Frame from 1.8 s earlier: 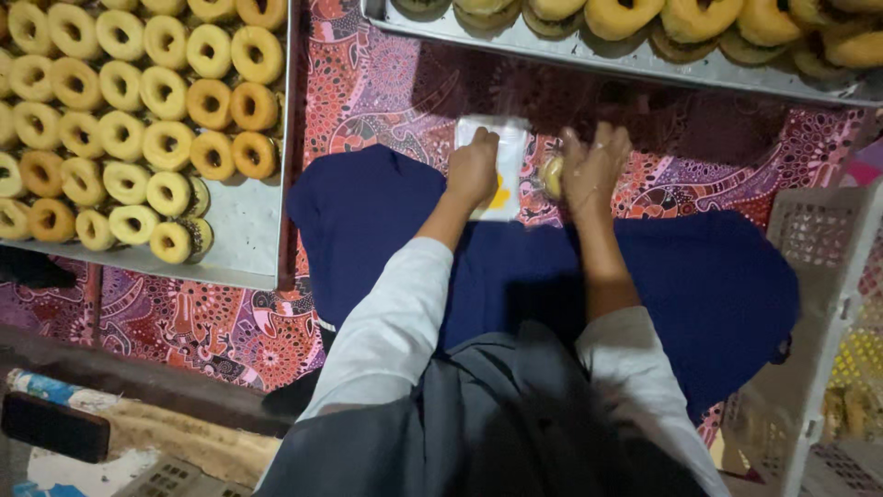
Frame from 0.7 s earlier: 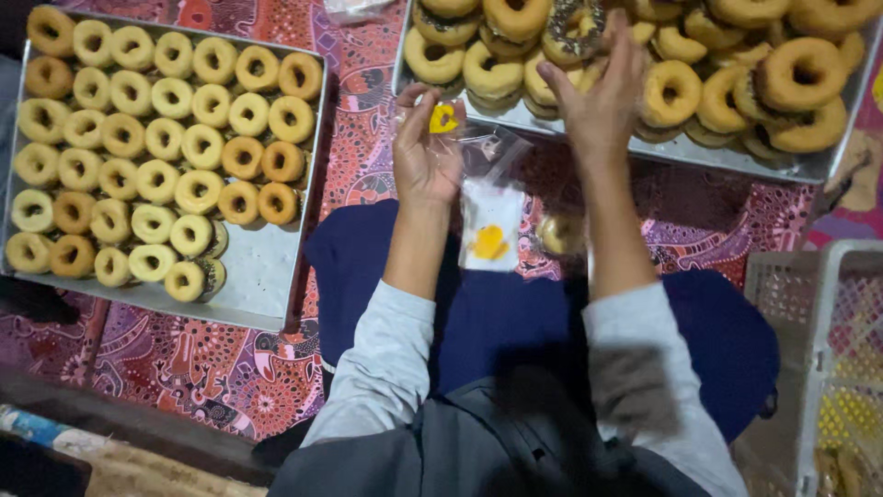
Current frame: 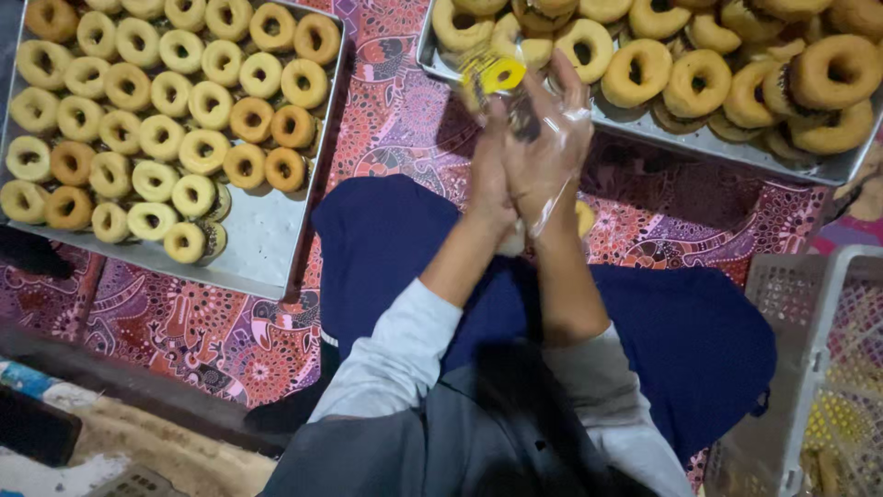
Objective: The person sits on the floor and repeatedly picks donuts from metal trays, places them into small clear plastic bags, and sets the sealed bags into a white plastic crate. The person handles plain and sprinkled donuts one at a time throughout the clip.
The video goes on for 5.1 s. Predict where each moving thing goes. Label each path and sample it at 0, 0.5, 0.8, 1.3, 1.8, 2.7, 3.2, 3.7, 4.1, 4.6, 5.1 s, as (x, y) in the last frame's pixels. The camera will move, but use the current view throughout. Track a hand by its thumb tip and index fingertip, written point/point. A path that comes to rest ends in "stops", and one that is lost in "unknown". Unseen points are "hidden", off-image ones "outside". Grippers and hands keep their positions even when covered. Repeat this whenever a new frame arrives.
chocolate sprinkled donut: (508, 99) (417, 269) (451, 220) (485, 169) (424, 216) (384, 308) (381, 299) (377, 322) (409, 314) (405, 252) (591, 212)
clear plastic bag with yellow logo: (505, 86) (416, 265) (450, 217) (485, 169) (432, 214) (380, 299) (378, 287) (379, 306) (408, 300) (405, 254) (591, 212)
left hand: (480, 103)/(514, 81) (405, 236)/(405, 228) (391, 226)/(388, 215) (428, 206)/(427, 193) (431, 238)/(415, 190) (364, 256)/(370, 251) (350, 266)/(357, 252) (339, 273)/(339, 247) (377, 301)/(385, 296) (377, 278)/(380, 293) (566, 195)/(550, 184)
right hand: (493, 125)/(522, 68) (432, 233)/(432, 221) (431, 234)/(430, 230) (461, 196)/(484, 153) (487, 166)/(449, 188) (386, 275)/(385, 264) (463, 209)/(455, 179) (412, 298)/(411, 280) (452, 258)/(444, 249) (452, 262)/(458, 270) (604, 204)/(605, 197)

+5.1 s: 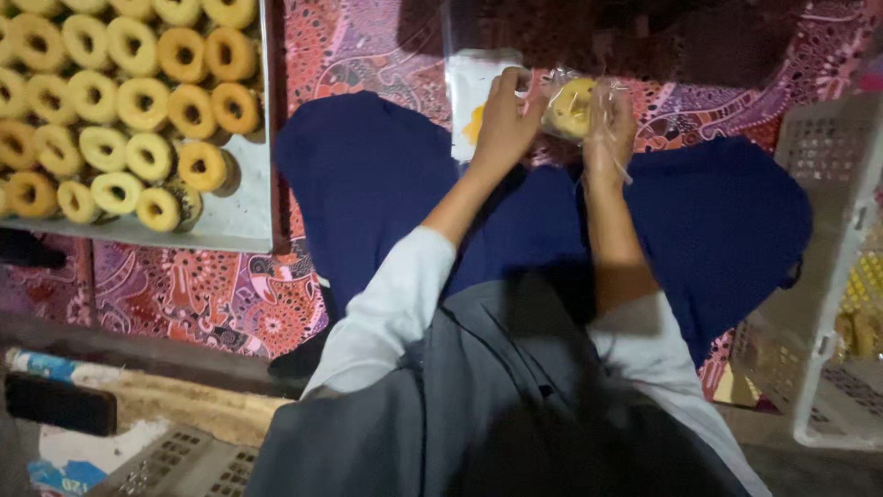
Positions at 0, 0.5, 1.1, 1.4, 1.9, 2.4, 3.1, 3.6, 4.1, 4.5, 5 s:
chocolate sprinkled donut: (574, 106) (541, 105) outside outside outside outside outside hidden hidden hidden hidden
clear plastic bag with yellow logo: (574, 106) (541, 105) outside outside outside outside outside hidden hidden hidden hidden
chocolate sprinkled donut: hidden hidden hidden hidden hidden hidden hidden hidden (394, 8) (404, 2) (334, 161)
clear plastic bag with yellow logo: hidden hidden hidden hidden (516, 87) (644, 104) (516, 3) outside outside outside (335, 156)
left hand: (542, 90)/(524, 79) (526, 102)/(529, 98) (467, 73)/(466, 61) (454, 82)/(453, 75) (493, 66)/(504, 64) (621, 126)/(656, 110) (489, 41)/outside outside outside (468, 82)/(345, 54) (351, 169)/(357, 160)
right hand: (590, 96)/(592, 87) (539, 91)/(569, 61) outside (861, 325)/(867, 316) (821, 349)/(825, 345) (678, 125)/(718, 71) (525, 91)/(522, 47) outside (405, 59)/outside (422, 31)/outside (387, 159)/(382, 142)

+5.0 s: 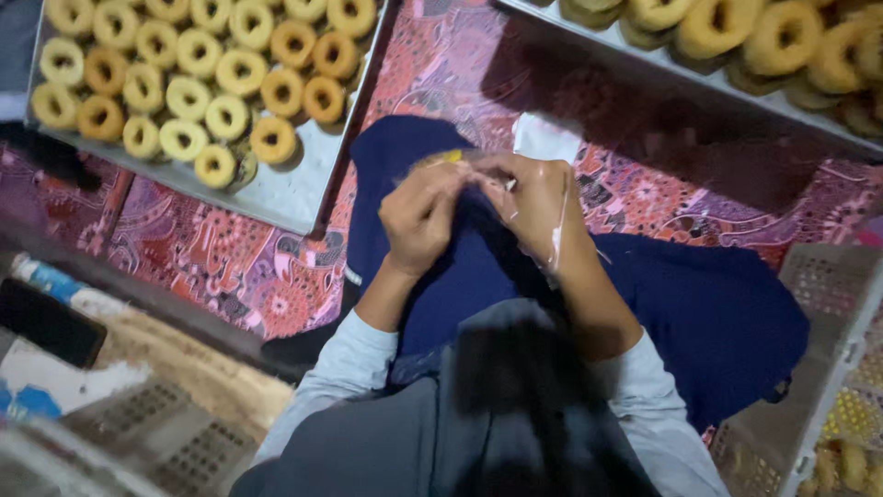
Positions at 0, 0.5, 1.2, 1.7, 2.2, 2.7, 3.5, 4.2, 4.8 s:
chocolate sprinkled donut: (439, 168) (450, 229) (441, 209) (446, 167) (562, 160) hidden hidden (609, 196) (609, 196)
clear plastic bag with yellow logo: (441, 164) (450, 229) (437, 194) (446, 167) (562, 160) hidden hidden (609, 196) (609, 196)
clear plastic bag with yellow logo: hidden hidden hidden hidden hidden (550, 127) (562, 117) (546, 103) (538, 96)
left hand: (454, 179)/(461, 173) (440, 198)/(442, 190) (396, 169)/(421, 167) (406, 176)/(407, 185) (515, 139)/(520, 90) (562, 132)/(552, 97) (544, 183)/(546, 106) (422, 127)/(413, 87) (519, 130)/(554, 90)
right hand: (485, 180)/(484, 164) (455, 199)/(439, 170) (468, 197)/(460, 184) (484, 181)/(486, 186) (575, 131)/(580, 113) (566, 118)/(566, 107) (563, 167)/(576, 130) (543, 185)/(555, 142) (537, 163)/(540, 122)

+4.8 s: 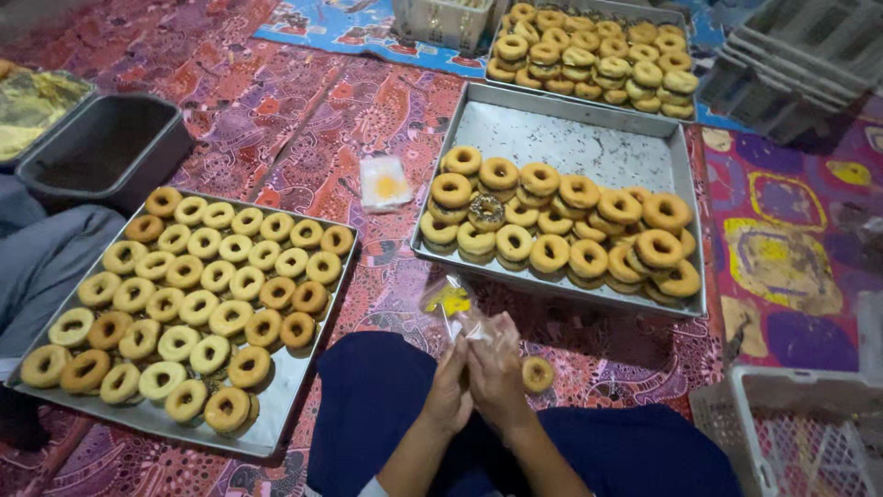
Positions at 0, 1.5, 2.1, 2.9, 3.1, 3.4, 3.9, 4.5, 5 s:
chocolate sprinkled donut: (486, 210) (402, 320) (357, 409) (392, 387) (385, 414) (393, 417) (467, 381) (508, 381) (538, 381)
clear plastic bag with yellow logo: (453, 304) (418, 307) (389, 394) (406, 382) (395, 405) (398, 416) (468, 384) (525, 345) (538, 381)
left hand: (446, 326)/(465, 302) (445, 370)/(427, 330) (374, 372)/(381, 365) (382, 390)/(369, 373) (343, 388)/(367, 378) (372, 391)/(378, 390) (451, 386)/(444, 390) (473, 351)/(477, 340) (479, 338)/(490, 331)
right hand: (461, 343)/(455, 316) (446, 341)/(446, 300) (392, 398)/(389, 391) (416, 421)/(413, 389) (413, 405)/(404, 397) (414, 381)/(399, 383) (480, 366)/(490, 353) (513, 337)/(543, 342) (523, 334)/(527, 310)

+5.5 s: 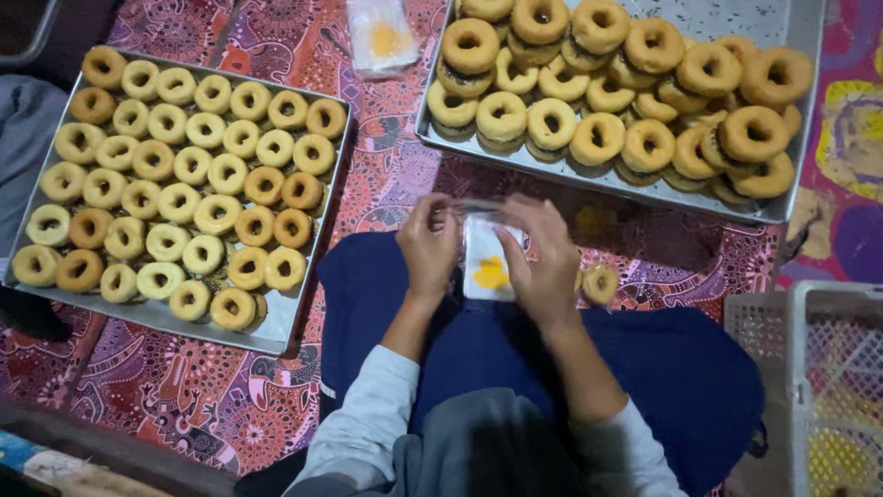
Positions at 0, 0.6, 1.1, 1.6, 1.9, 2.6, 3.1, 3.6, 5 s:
chocolate sprinkled donut: (469, 44) (469, 44) (453, 165) (444, 176) (423, 223) (390, 330) (393, 346) (402, 342) (420, 298)
clear plastic bag with yellow logo: (480, 221) (376, 141) (365, 135) (440, 173) (424, 228) (387, 325) (391, 338) (399, 331) (421, 298)
left hand: (451, 208)/(451, 197) (363, 124)/(356, 117) (321, 136)/(353, 115) (455, 221)/(430, 185) (466, 297)/(455, 270) (374, 316)/(381, 312) (366, 303)/(381, 299) (368, 311)/(379, 307) (407, 318)/(405, 324)
right hand: (494, 227)/(504, 198) (457, 82)/(469, 75) (466, 182)/(478, 132) (444, 215)/(468, 164) (450, 250)/(448, 199) (394, 328)/(414, 324) (384, 329)/(381, 321) (424, 266)/(418, 240) (460, 306)/(457, 303)

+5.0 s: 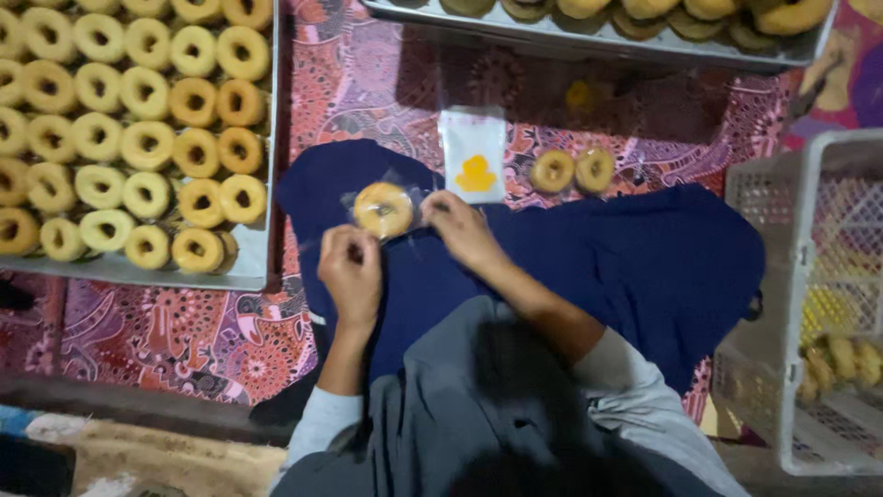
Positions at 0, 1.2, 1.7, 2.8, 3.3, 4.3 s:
chocolate sprinkled donut: (595, 170) (622, 173) (866, 329) hidden hidden hidden
clear plastic bag with yellow logo: (595, 170) (622, 173) (866, 329) hidden hidden hidden
chocolate sprinkled donut: (552, 170) (622, 179) (853, 325) hidden hidden hidden
clear plastic bag with yellow logo: (552, 170) (622, 179) (853, 325) hidden hidden hidden
chocolate sprinkled donut: (382, 210) (609, 192) (826, 326) hidden hidden hidden
clear plastic bag with yellow logo: (382, 210) (609, 192) (826, 326) hidden hidden hidden
clear plastic bag with yellow logo: (579, 95) (579, 95) (579, 95) (556, 115) (576, 136) (447, 182)
left hand: (369, 235)/(367, 241) (589, 158)/(594, 157) (523, 105)/(502, 101) (539, 96)/(531, 89) (591, 127)/(582, 112) (436, 133)/(436, 129)
right hand: (428, 211)/(425, 208) (625, 192)/(642, 155) (828, 321)/(880, 318) (872, 273)/(878, 266) (595, 158)/(599, 128) (489, 199)/(496, 176)

